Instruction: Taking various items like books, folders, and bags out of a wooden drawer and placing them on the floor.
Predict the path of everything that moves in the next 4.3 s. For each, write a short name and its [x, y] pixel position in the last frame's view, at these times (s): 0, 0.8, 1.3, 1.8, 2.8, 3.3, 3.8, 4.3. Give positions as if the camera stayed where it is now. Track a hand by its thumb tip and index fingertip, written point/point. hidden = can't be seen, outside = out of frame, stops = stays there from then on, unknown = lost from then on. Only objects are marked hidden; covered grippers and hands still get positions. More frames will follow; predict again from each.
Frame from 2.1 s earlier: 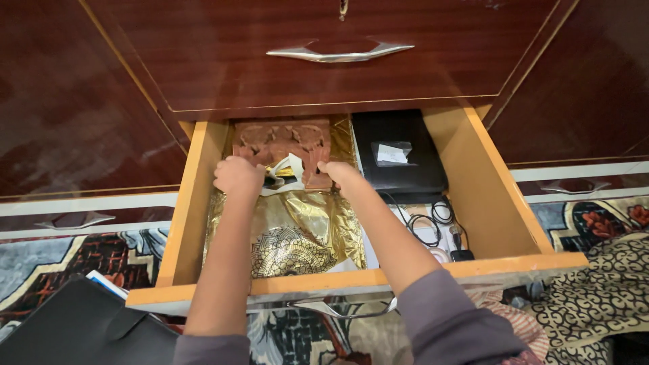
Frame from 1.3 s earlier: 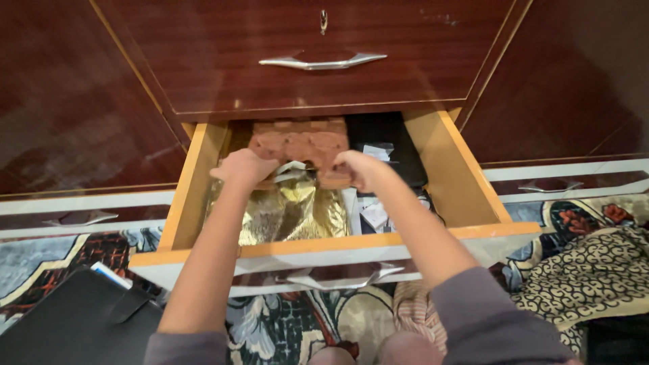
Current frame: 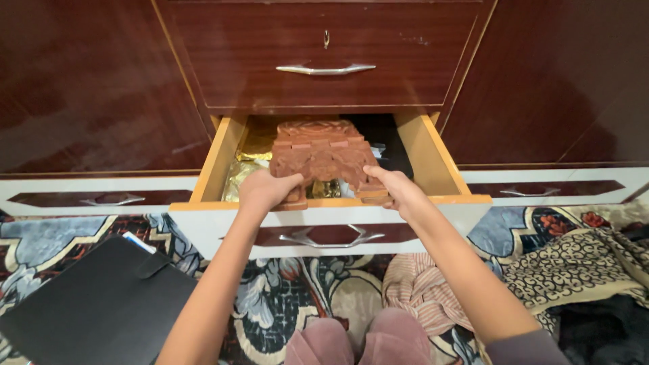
carved wooden book stand: [320, 152] [292, 206] [174, 247] [91, 278] [114, 308] [119, 307] [106, 300] [106, 300]
left hand: [313, 180]/[278, 184] [248, 301]/[217, 323] outside outside outside outside [112, 311]/[64, 317] [235, 139]/[238, 147]
right hand: [363, 165]/[372, 179] [355, 265]/[351, 268] [228, 301]/[246, 304] [142, 309]/[186, 282] [171, 313]/[184, 310] [172, 316]/[195, 296] [226, 321]/[226, 317] [382, 155]/[370, 163]

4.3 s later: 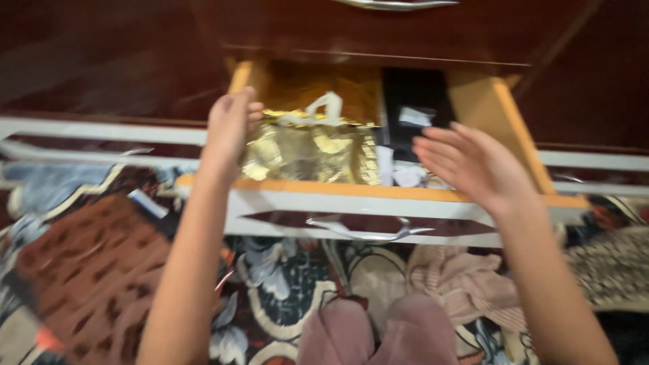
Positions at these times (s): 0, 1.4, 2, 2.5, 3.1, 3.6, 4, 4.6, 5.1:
gold foil sleeve with orange medical folder: [319, 89] [315, 88] [319, 88] [326, 87] [322, 86] [322, 111] [325, 109] [326, 114] [335, 120]
left hand: [252, 91]/[255, 101] [269, 99]/[260, 112] [274, 100]/[255, 118] [280, 101]/[261, 115] [273, 91]/[251, 113] [259, 112]/[239, 129] [288, 110]/[257, 119] [289, 109]/[263, 129] [298, 119]/[266, 140]
right hand: [450, 130]/[425, 137] [361, 105]/[379, 114] [372, 93]/[381, 104] [385, 101]/[386, 108] [381, 88]/[380, 94] [382, 135]/[382, 137] [384, 109]/[382, 130] [368, 129]/[379, 133] [383, 140]/[393, 144]

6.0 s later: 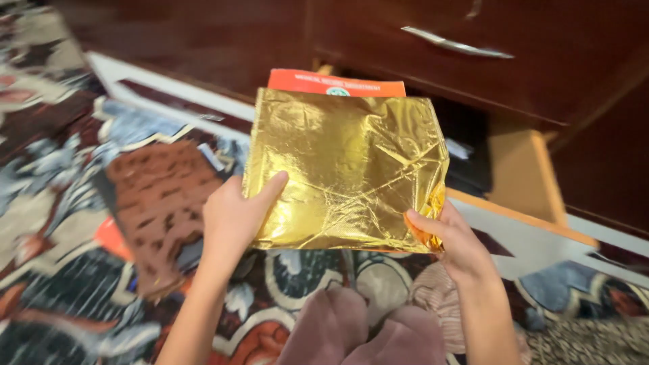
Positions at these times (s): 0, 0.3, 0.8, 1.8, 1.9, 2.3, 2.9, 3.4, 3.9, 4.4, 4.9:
gold foil sleeve with orange medical folder: [345, 165] [203, 209] [78, 310] outside outside outside outside [119, 359] hidden hidden hidden
left hand: [292, 175]/[255, 201] [146, 260]/[125, 291] outside outside outside outside outside [222, 309]/[226, 323] [416, 148]/[413, 155] [415, 125]/[404, 128] [431, 140]/[403, 134]
right hand: [410, 216]/[413, 202] [304, 227]/[308, 202] [199, 277]/[201, 248] [154, 345]/[153, 321] [165, 346]/[165, 324] [188, 353]/[197, 330] [193, 349]/[219, 312] [307, 314]/[299, 312] [550, 206]/[526, 190] [487, 164]/[485, 167] [478, 177]/[489, 184]

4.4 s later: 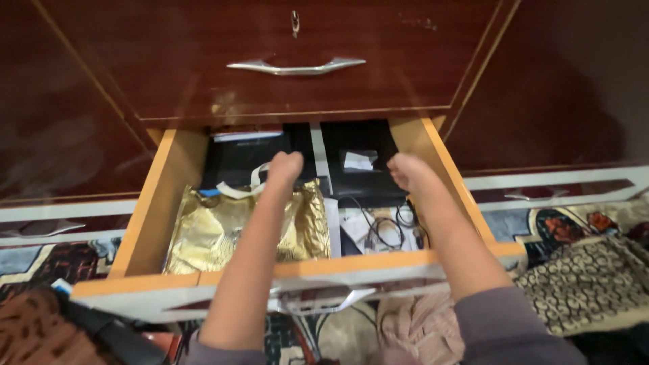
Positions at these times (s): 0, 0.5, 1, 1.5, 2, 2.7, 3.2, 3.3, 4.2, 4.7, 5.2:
black zip folder with grey stripe: [357, 160] [356, 160] [358, 155] [359, 151] [359, 151] [360, 138] [332, 136] [334, 139] [340, 154] [352, 184] [359, 265]
gold tote bag with stacked papers: [238, 228] [238, 228] [238, 228] [238, 228] [247, 226] [246, 216] [250, 230] [230, 234] stops
left hand: [296, 159]/[290, 161] [322, 167]/[292, 168] [318, 149]/[302, 163] [327, 144]/[309, 167] [331, 156]/[300, 169] [320, 154]/[314, 171] [325, 176]/[302, 178] [312, 183]/[307, 191] [297, 150]/[277, 169] [282, 198]/[278, 213] [261, 272]/[256, 271]
right hand: [389, 165]/[389, 167] [387, 178]/[401, 178] [391, 173]/[410, 180] [391, 158]/[410, 169] [387, 154]/[405, 161] [394, 122]/[406, 130] [393, 123]/[396, 132] [392, 123]/[397, 132] [386, 147]/[404, 163] [406, 180]/[427, 189] [448, 253]/[449, 252]

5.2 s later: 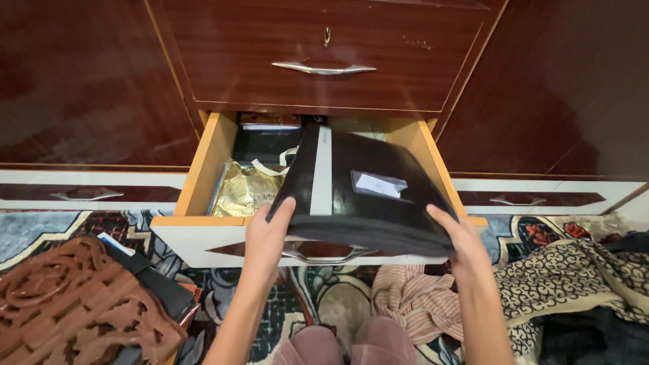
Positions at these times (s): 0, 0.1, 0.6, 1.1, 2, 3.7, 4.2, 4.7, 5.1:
black zip folder with grey stripe: [360, 191] [363, 202] [338, 289] outside outside outside outside outside outside
left hand: [291, 198]/[282, 208] [290, 212]/[286, 224] [240, 317]/[248, 330] outside outside unknown
right hand: [424, 203]/[427, 208] [433, 219]/[435, 224] [436, 275]/[431, 279] [327, 294]/[326, 287] outside outside outside outside outside

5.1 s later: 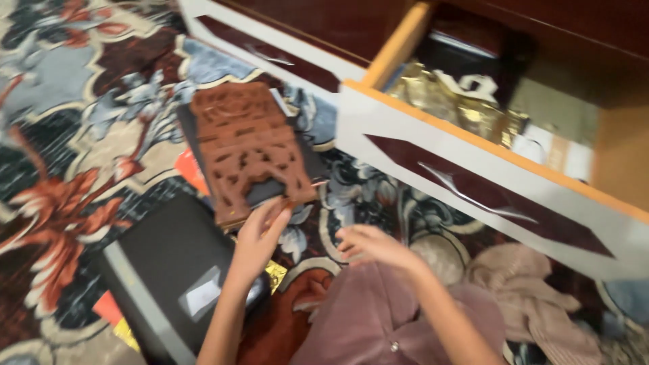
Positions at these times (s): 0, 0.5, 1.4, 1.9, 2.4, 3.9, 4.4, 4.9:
gold tote bag with stacked papers: [456, 106] [456, 106] [456, 106] [456, 106] [464, 117] [489, 111] [478, 121] [539, 80]
left hand: [289, 213]/[281, 198] [540, 95]/[510, 91] [595, 64]/[534, 103] [559, 101]/[516, 112] [457, 61]/[425, 56] [463, 66]/[416, 84] [463, 91]/[404, 93] [499, 47]/[451, 73]
right hand: [338, 230]/[341, 233] [599, 129]/[544, 137] [620, 126]/[608, 159] [610, 130]/[608, 169] [527, 125]/[534, 144] [535, 130]/[549, 142] [507, 154]/[522, 165] [562, 109]/[569, 137]

